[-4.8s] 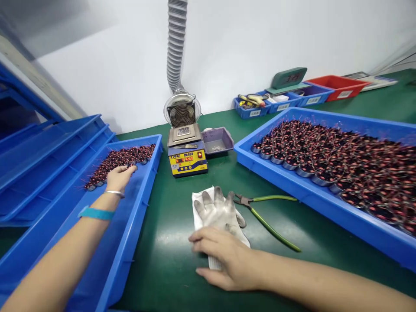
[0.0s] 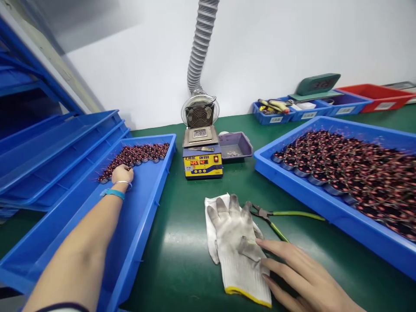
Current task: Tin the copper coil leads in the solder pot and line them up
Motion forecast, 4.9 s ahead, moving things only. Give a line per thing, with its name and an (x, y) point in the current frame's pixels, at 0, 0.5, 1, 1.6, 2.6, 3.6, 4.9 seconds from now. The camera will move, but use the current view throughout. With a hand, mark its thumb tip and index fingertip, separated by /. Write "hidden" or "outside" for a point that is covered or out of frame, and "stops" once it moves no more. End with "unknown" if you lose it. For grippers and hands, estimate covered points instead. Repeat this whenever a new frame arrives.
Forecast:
copper coil with wire leads: (126, 168) (220, 218) (208, 209) (208, 211) (208, 169) (216, 195) (211, 120)
left hand: (134, 167)/(131, 167) (215, 230)/(219, 220) (203, 206)/(198, 196) (183, 185)/(180, 184) (184, 187)/(183, 180) (192, 198)/(190, 196) (195, 199)/(192, 189)
right hand: (274, 270)/(264, 263) (215, 226)/(212, 202) (201, 219)/(201, 198) (200, 221)/(206, 204) (205, 180)/(207, 162) (218, 211)/(214, 189) (208, 126)/(213, 121)

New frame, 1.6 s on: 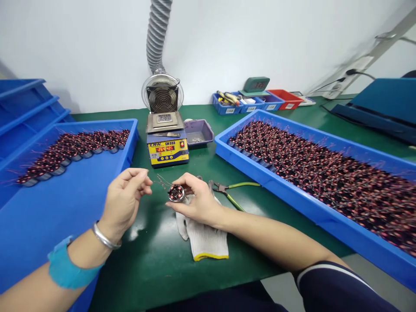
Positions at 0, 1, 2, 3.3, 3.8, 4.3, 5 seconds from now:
copper coil with wire leads: (176, 193) (174, 152) (182, 177) (175, 103) (169, 95) (168, 97) (195, 125)
left hand: (148, 170)/(145, 171) (149, 173)/(148, 166) (158, 184)/(156, 181) (162, 184)/(158, 175) (164, 187)/(161, 174) stops
right hand: (168, 204)/(173, 187) (172, 163)/(173, 145) (185, 190)/(180, 172) (172, 110)/(177, 105) (167, 109)/(169, 100) (163, 103)/(170, 100) (197, 136)/(187, 121)

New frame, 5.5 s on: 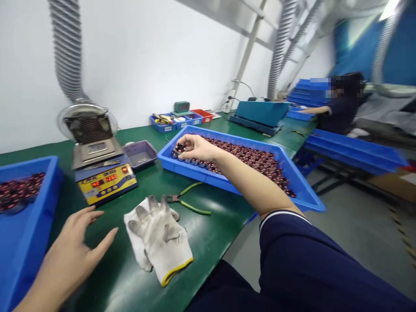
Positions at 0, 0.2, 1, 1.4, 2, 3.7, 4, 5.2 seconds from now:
copper coil with wire leads: (180, 149) (204, 154) hidden hidden hidden hidden hidden hidden
copper coil with wire leads: hidden hidden outside outside (129, 212) (98, 131) (98, 131) (193, 159)
right hand: (180, 157)/(178, 145) (199, 163)/(202, 154) (174, 218)/(169, 219) (177, 222)/(172, 221) (125, 228)/(118, 208) (94, 134)/(100, 129) (88, 130)/(100, 132) (191, 165)/(193, 159)

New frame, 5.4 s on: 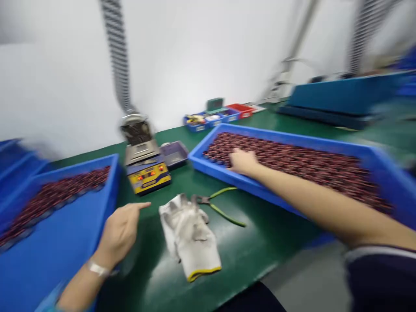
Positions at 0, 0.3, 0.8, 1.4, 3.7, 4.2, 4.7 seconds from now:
copper coil with wire leads: hidden hidden (18, 229) (160, 213) (141, 132) stops
left hand: (136, 206)/(144, 216) (62, 205)/(61, 215) (29, 230)/(22, 233) (155, 226)/(159, 215) (164, 236)/(162, 228) stops
right hand: (226, 169)/(231, 163) (211, 167)/(216, 160) (197, 214)/(193, 207) (159, 224)/(149, 206) (136, 132)/(140, 130) unknown

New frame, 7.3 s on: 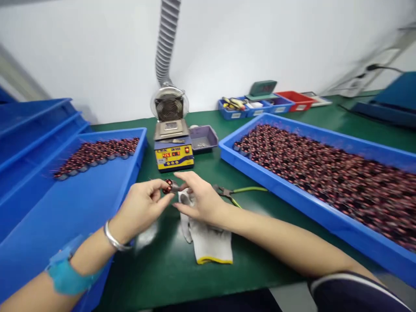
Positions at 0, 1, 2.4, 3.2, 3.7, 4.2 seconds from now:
copper coil with wire leads: (169, 186) (189, 205) (187, 210) (188, 210) (178, 118) (161, 108)
left hand: (172, 191)/(170, 189) (178, 208)/(185, 200) (178, 196)/(169, 209) (160, 170)/(154, 185) (175, 198)/(168, 200) (174, 203)/(168, 202)
right hand: (179, 202)/(176, 177) (186, 214)/(179, 201) (183, 224)/(180, 204) (184, 228)/(179, 205) (172, 124)/(177, 117) (160, 110)/(165, 103)

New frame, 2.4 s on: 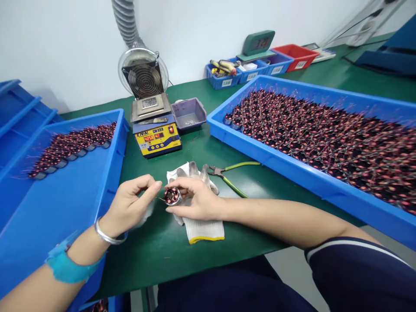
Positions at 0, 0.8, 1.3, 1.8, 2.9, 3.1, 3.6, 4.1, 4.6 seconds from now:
copper coil with wire leads: (172, 196) (173, 197) (151, 90) (131, 80) (136, 78) (137, 78) (183, 124) (197, 149) (220, 134)
left hand: (160, 183)/(152, 198) (135, 158)/(132, 174) (162, 184)/(155, 187) (162, 189)/(156, 188) (163, 189)/(156, 188) (163, 188)/(157, 188) stops
right hand: (169, 211)/(164, 190) (169, 216)/(164, 192) (144, 98)/(150, 90) (131, 84)/(136, 73) unknown

